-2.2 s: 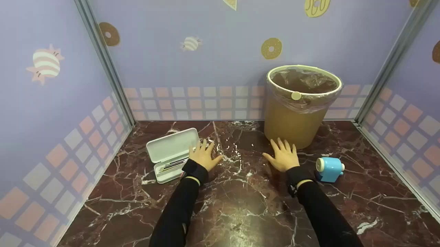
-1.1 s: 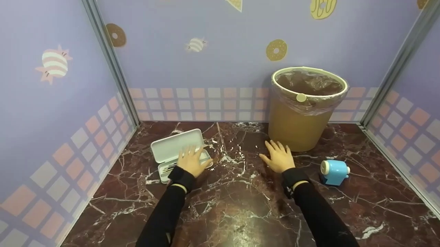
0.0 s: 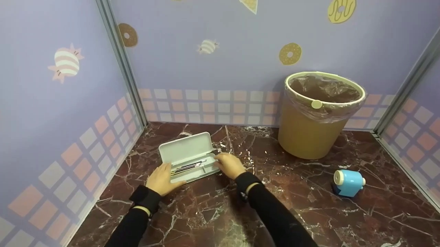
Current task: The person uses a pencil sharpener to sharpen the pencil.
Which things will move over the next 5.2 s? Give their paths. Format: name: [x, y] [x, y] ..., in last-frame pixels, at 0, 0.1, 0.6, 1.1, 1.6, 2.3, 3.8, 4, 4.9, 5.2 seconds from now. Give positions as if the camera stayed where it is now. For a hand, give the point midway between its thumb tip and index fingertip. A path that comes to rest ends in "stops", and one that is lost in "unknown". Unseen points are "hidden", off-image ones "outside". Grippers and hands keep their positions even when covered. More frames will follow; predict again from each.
wooden pencil: hidden hidden hidden [183, 170] [183, 170] [184, 170] [189, 164] [191, 162] [212, 156] [221, 153]
left hand: [176, 170] [176, 170] [174, 170] [175, 170] [174, 170] [175, 170] [174, 170] [175, 170] [203, 161] [221, 158]
right hand: [212, 159] [207, 160] [197, 162] [194, 164] [195, 163] [198, 162] [205, 157] [209, 155] [221, 159] [227, 159]

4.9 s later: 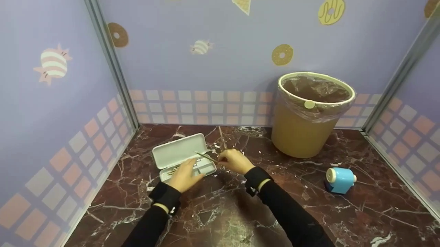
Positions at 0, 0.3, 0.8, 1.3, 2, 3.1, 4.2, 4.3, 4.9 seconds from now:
wooden pencil: [207, 157] [216, 155] [238, 151] [247, 153] [249, 156] [249, 168] [249, 172] [248, 171] [244, 171]
left hand: [198, 163] [216, 159] [238, 160] [245, 161] [243, 163] [241, 170] [237, 170] [237, 169] [232, 171]
right hand: [216, 161] [222, 161] [239, 163] [245, 167] [251, 165] [259, 163] [260, 170] [265, 169] [319, 164]

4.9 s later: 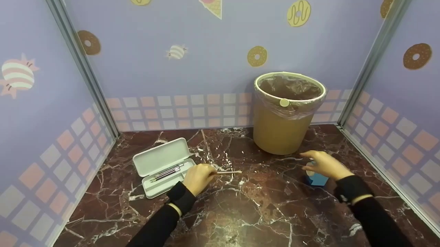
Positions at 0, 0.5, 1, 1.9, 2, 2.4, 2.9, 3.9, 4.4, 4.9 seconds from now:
wooden pencil: [225, 172] [225, 172] [223, 173] [226, 179] [226, 180] [227, 183] [227, 185] stops
blue hand-crank pencil sharpener: [317, 177] [318, 173] [318, 173] [272, 182] [266, 184] [254, 187] [251, 188] stops
left hand: [214, 173] [212, 172] [211, 172] [214, 177] [214, 178] [214, 181] [216, 183] stops
right hand: [297, 159] [317, 167] [316, 168] [272, 178] [267, 180] [255, 182] [251, 183] stops

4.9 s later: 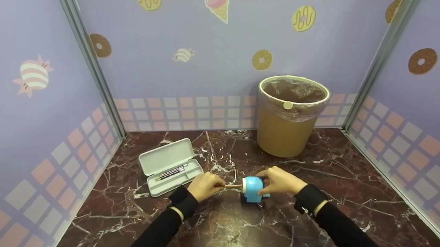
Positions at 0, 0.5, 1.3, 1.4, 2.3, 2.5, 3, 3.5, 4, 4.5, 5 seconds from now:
left hand: [222, 185] [224, 184] [227, 184] [228, 185] [229, 185] [229, 185] [237, 182] [250, 187] [251, 187] [250, 188] [247, 188]
right hand: [254, 184] [254, 184] [254, 185] [254, 185] [252, 185] [253, 186] [253, 185] [252, 184] [253, 183] [256, 182] [263, 192]

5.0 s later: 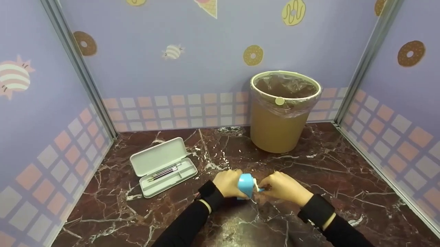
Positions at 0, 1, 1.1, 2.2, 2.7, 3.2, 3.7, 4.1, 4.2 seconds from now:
right hand: [257, 189] [258, 178] [256, 175] [254, 178] [254, 191] [255, 197] [257, 197] [259, 194] [259, 192]

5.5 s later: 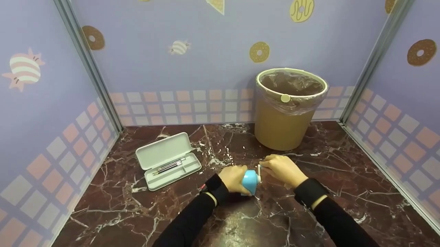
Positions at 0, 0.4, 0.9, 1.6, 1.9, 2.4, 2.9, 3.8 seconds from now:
right hand: [259, 165] [257, 165] [257, 175] [258, 189] [259, 192] [260, 192] [262, 188] [262, 173]

